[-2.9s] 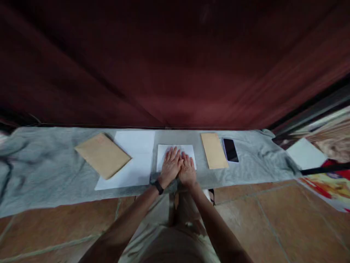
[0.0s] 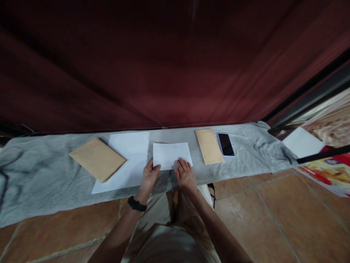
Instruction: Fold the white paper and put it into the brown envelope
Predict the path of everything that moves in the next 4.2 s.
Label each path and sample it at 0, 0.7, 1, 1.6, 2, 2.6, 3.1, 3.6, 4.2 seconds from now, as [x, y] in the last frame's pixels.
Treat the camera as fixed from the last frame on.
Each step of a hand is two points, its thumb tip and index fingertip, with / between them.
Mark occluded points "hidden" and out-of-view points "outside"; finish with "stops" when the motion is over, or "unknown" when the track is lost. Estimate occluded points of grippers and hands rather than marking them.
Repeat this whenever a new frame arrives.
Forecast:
folded white paper: [172, 156] [179, 147] [175, 158] [175, 157] stops
left hand: [161, 166]/[160, 163] [164, 157]/[166, 156] [165, 162]/[163, 152] [160, 160]/[155, 147] [181, 166]/[181, 156] [178, 156]/[177, 146] [179, 169]/[180, 158] [183, 184]/[181, 168] [178, 182]/[176, 168]
right hand: [176, 171]/[175, 162] [190, 155]/[185, 149] [191, 168]/[191, 164] [175, 174]/[173, 164] [177, 176]/[174, 169] [179, 176]/[174, 170] [184, 172]/[179, 166] [178, 166]/[174, 159] [174, 159]/[172, 152]

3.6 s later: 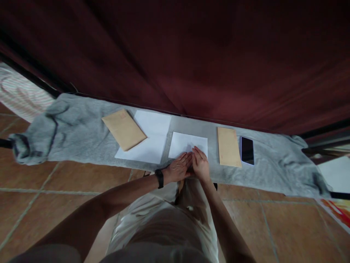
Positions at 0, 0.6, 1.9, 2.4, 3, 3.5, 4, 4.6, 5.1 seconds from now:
left hand: [193, 175]/[195, 159] [190, 171]/[191, 158] [187, 148]/[181, 136] [184, 148]/[185, 138] [188, 146]/[189, 138] [184, 146]/[182, 136] [180, 146]/[177, 136] [189, 156]/[192, 148] [191, 148]/[193, 140]
right hand: [194, 157]/[191, 149] [190, 149]/[190, 141] [198, 145]/[203, 139] [188, 145]/[189, 137] [192, 146]/[194, 138] [196, 147]/[201, 140] [201, 151]/[206, 143] [191, 165]/[189, 157] [189, 170]/[186, 161]

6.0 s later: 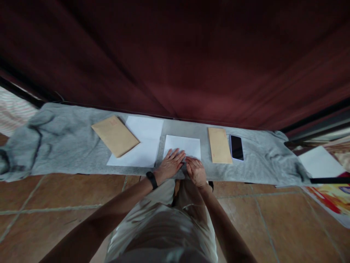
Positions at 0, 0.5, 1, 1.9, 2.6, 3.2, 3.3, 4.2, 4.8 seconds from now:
left hand: [181, 164]/[186, 156] [182, 173]/[184, 163] [181, 177]/[182, 167] [175, 168]/[177, 158] [183, 157]/[186, 148] [176, 152]/[175, 142] [176, 152]/[175, 142] [174, 151]/[171, 141] [171, 152]/[168, 149]

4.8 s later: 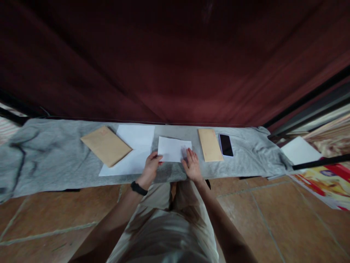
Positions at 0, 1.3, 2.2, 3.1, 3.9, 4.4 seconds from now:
folded white paper: [175, 150] [178, 155] [177, 154] [177, 154] [178, 155] [182, 154]
right hand: [183, 160]/[186, 150] [191, 162]/[192, 153] [181, 155]/[182, 148] [185, 153]/[189, 145] [187, 165]/[187, 155] [178, 170]/[178, 161]

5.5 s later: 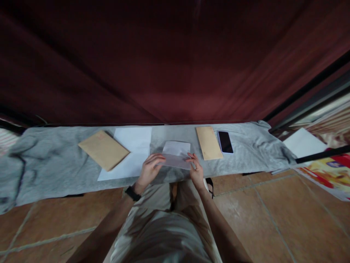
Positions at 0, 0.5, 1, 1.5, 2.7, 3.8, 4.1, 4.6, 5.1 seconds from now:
left hand: [163, 163]/[166, 163] [163, 172]/[168, 171] [166, 158]/[164, 163] [164, 155]/[163, 159] [165, 153]/[163, 155] [182, 159]/[181, 149] [178, 157]/[177, 148] [171, 158]/[169, 148] [169, 158]/[169, 149]
right hand: [190, 164]/[185, 163] [188, 172]/[183, 168] [187, 158]/[185, 158] [187, 155]/[186, 155] [186, 153]/[187, 150] [180, 158]/[180, 149] [180, 157]/[180, 148] [185, 156]/[187, 148] [171, 156]/[170, 148]

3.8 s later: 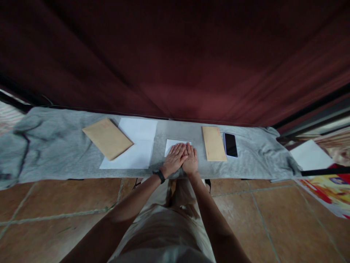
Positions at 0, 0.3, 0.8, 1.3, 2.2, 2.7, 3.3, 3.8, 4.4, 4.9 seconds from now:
left hand: [186, 156]/[186, 146] [181, 154]/[181, 145] [174, 154]/[173, 144] [172, 154]/[173, 144] [175, 155]/[177, 146] [181, 157]/[184, 148] [181, 158]/[184, 150] [180, 158]/[184, 150] [181, 159]/[182, 149] [175, 159]/[174, 147]
right hand: [183, 156]/[184, 146] [183, 154]/[185, 145] [188, 154]/[192, 146] [174, 152]/[174, 144] [185, 153]/[188, 145] [186, 154]/[189, 145] [186, 153]/[188, 145] [182, 151]/[183, 144] [186, 151]/[188, 143] [189, 153]/[191, 145]

